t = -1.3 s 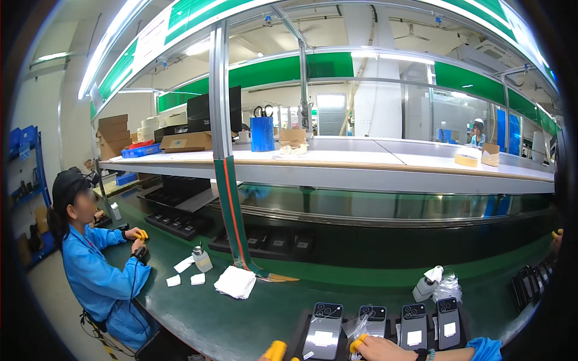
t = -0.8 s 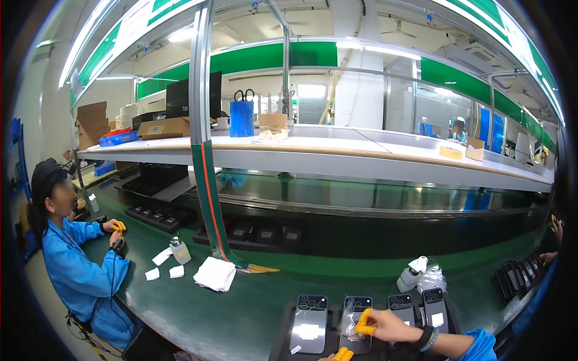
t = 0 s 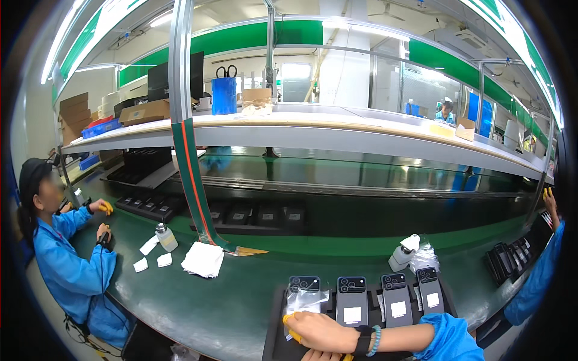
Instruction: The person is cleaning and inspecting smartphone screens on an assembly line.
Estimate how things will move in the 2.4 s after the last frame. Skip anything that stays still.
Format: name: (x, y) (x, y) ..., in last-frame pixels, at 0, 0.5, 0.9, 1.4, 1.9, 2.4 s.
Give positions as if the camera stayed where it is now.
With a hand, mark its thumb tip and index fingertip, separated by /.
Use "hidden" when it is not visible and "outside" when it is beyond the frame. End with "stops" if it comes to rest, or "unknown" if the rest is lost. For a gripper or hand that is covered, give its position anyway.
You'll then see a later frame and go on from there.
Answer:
clear plastic protective film: (304, 303) (296, 308) (296, 307) (296, 307) (296, 307) (286, 308)
left hand: (351, 353)/(342, 347) (348, 356)/(339, 352) (348, 356)/(340, 353) (349, 355)/(339, 354) (347, 356)/(339, 355) (309, 352)/(302, 342)
right hand: (298, 333)/(294, 325) (291, 340)/(287, 331) (295, 340)/(288, 334) (290, 340)/(283, 333) (292, 348)/(284, 343) (300, 323)/(291, 315)

